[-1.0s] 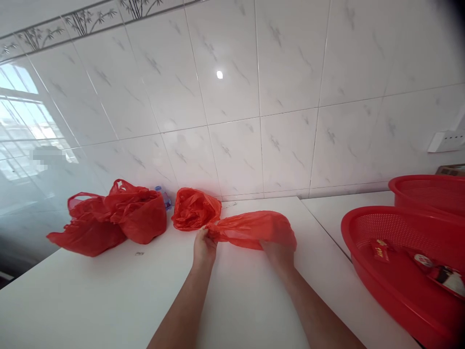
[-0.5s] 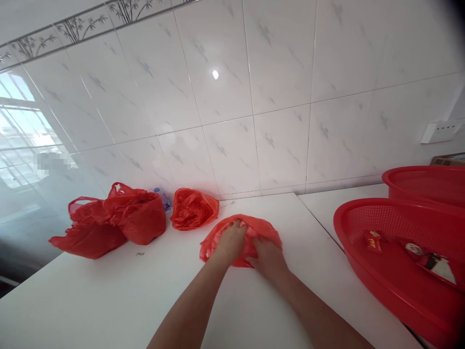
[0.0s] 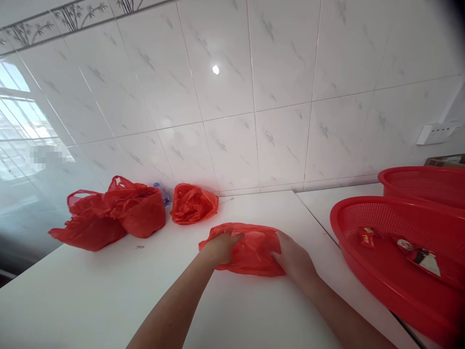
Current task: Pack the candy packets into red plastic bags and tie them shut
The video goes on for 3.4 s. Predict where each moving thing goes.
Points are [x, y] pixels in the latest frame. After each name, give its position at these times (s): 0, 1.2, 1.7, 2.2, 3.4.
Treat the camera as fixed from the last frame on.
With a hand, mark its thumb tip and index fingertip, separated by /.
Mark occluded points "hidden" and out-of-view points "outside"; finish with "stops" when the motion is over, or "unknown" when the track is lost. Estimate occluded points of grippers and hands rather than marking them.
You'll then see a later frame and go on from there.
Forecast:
empty red plastic bag: [249, 249] [260, 252] [265, 257] [269, 262] [263, 244]
left hand: [229, 262]/[243, 235] [232, 250]/[243, 235] [228, 243]/[243, 242] [260, 281]/[266, 253] [233, 234]/[228, 224]

